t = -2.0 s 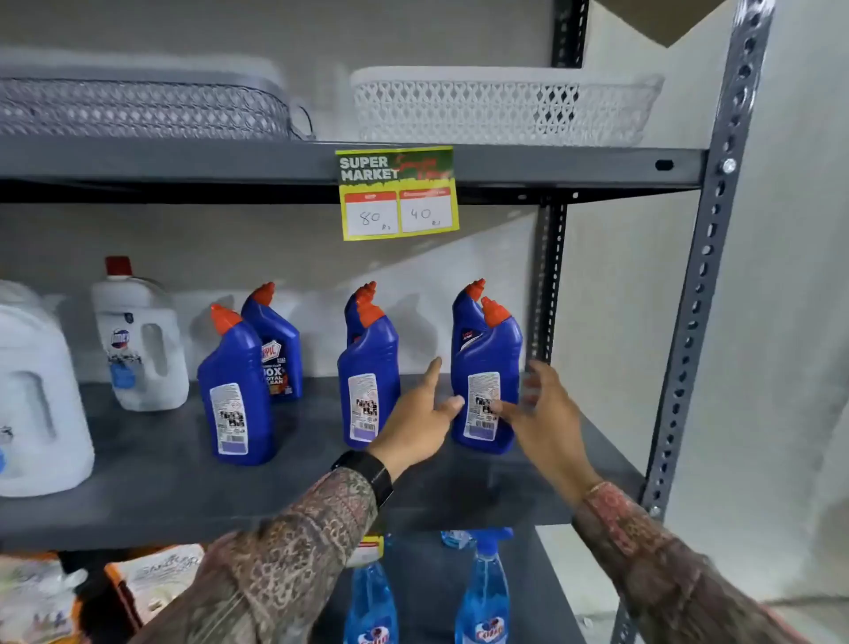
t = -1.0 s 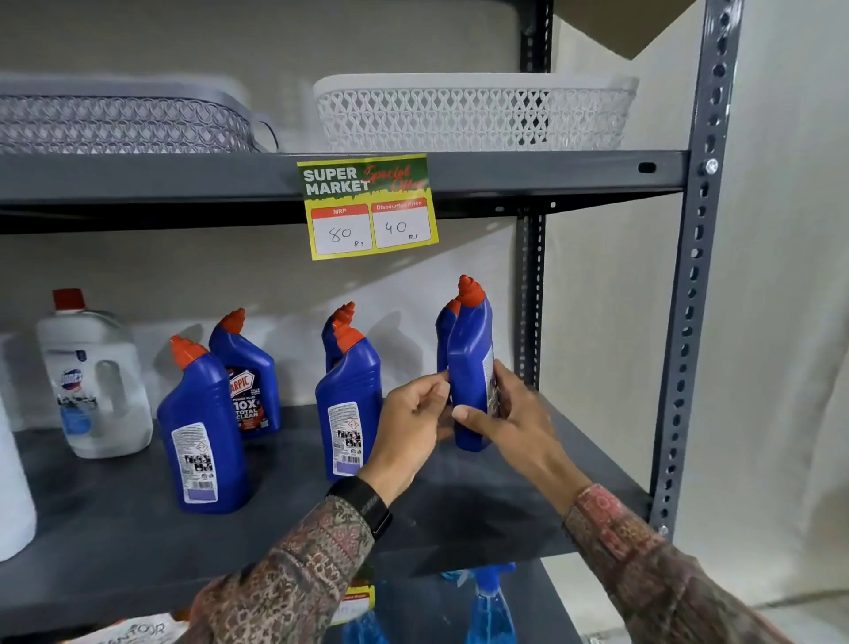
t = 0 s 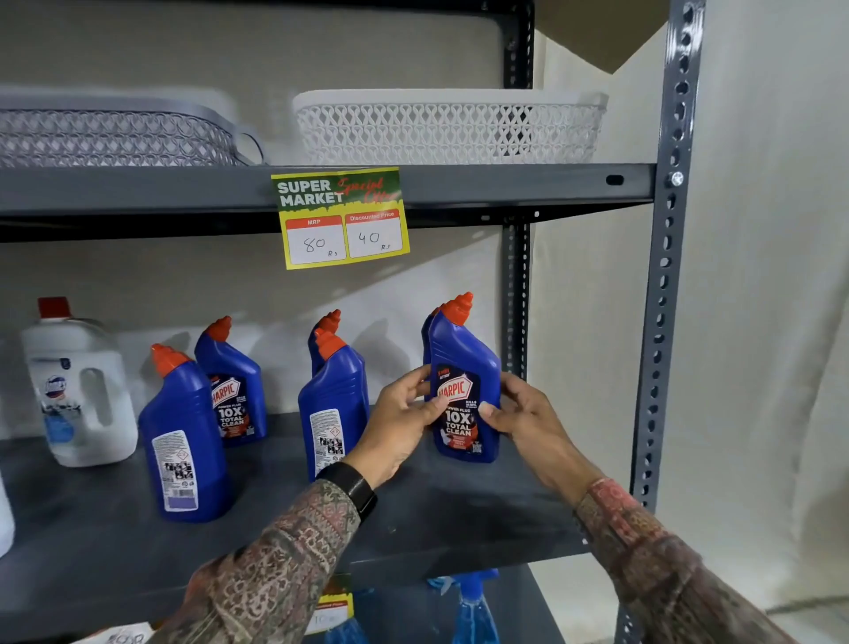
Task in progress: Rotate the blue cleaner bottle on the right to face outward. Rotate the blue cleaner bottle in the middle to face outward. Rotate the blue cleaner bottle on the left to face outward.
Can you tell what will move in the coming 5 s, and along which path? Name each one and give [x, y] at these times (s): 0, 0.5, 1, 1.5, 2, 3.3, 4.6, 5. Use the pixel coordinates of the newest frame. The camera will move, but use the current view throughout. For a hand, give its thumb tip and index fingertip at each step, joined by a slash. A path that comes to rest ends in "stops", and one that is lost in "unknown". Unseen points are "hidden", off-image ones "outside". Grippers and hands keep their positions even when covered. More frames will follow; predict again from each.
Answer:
blue Harpic bottle with red cap: [464, 385] [459, 402] stops
blue Harpic bottle with red cap: [333, 412] [333, 412] [333, 412] [326, 416] [300, 404] [327, 414] stops
blue Harpic bottle with red cap: [184, 438] [184, 438] [184, 438] [184, 438] [184, 438] [184, 438] [133, 418] [149, 420]
left hand: [448, 398]/[444, 369] [451, 414]/[432, 391] [298, 418]/[287, 400] [314, 432]/[314, 406] [302, 409]/[316, 395] [293, 452]/[282, 404] [134, 440]/[136, 406] [128, 442]/[139, 413]
right hand: [479, 411]/[478, 382] [481, 420]/[481, 393] [393, 453]/[391, 429] [312, 465]/[337, 426] [316, 442]/[321, 392] [343, 438]/[365, 411] [128, 495]/[169, 434] [125, 491]/[180, 412]

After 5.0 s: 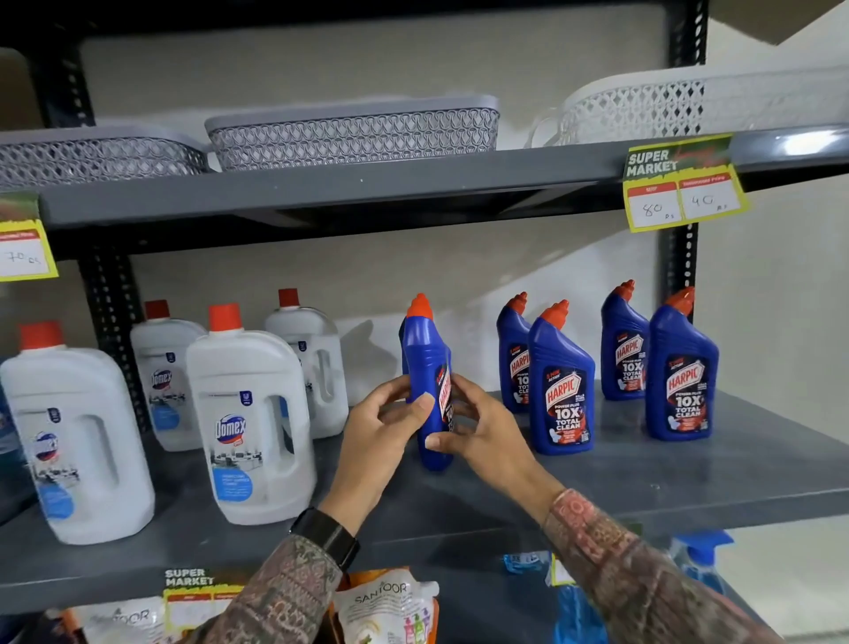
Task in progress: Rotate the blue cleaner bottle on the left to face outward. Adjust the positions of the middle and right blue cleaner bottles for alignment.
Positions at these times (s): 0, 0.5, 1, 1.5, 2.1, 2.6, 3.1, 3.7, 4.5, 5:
blue Harpic bottle with red cap: [561, 385] [561, 385] [561, 385] [561, 385] [561, 385] [561, 385] [561, 385] [561, 381] [574, 400] [572, 404]
blue Harpic bottle with red cap: [427, 385] [446, 388] [443, 400] [441, 410] [435, 413] stops
left hand: [430, 401]/[422, 378] [431, 396]/[433, 374] [428, 424]/[416, 386] [428, 459]/[419, 422] [426, 474]/[414, 432] [432, 478]/[413, 434] [390, 443]/[381, 423] [561, 426]/[544, 400] [570, 457]/[548, 417] [571, 464]/[545, 424]
right hand: [423, 446]/[440, 380] [450, 425]/[468, 385] [448, 454]/[467, 404] [448, 473]/[463, 424] [456, 480]/[464, 435] [458, 479]/[467, 435] [564, 431]/[560, 397] [586, 436]/[583, 390] [603, 464]/[600, 418] [605, 465]/[599, 422]

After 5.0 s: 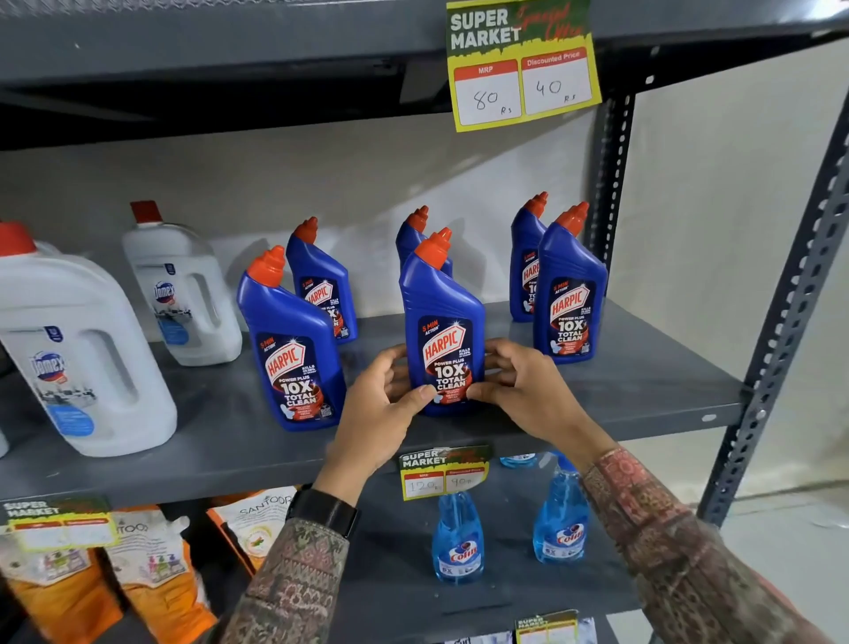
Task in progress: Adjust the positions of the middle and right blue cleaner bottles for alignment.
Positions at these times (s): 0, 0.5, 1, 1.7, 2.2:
blue Harpic bottle with red cap: [570, 291] [570, 291] [564, 291] [590, 309] [597, 310]
left hand: [431, 391]/[414, 352] [411, 358]/[395, 338] [558, 336]/[542, 308] [578, 365]/[561, 334] [588, 367]/[563, 333]
right hand: [467, 391]/[473, 348] [551, 377]/[551, 341] [577, 346]/[580, 309] [612, 364]/[614, 328] [620, 368]/[623, 325]

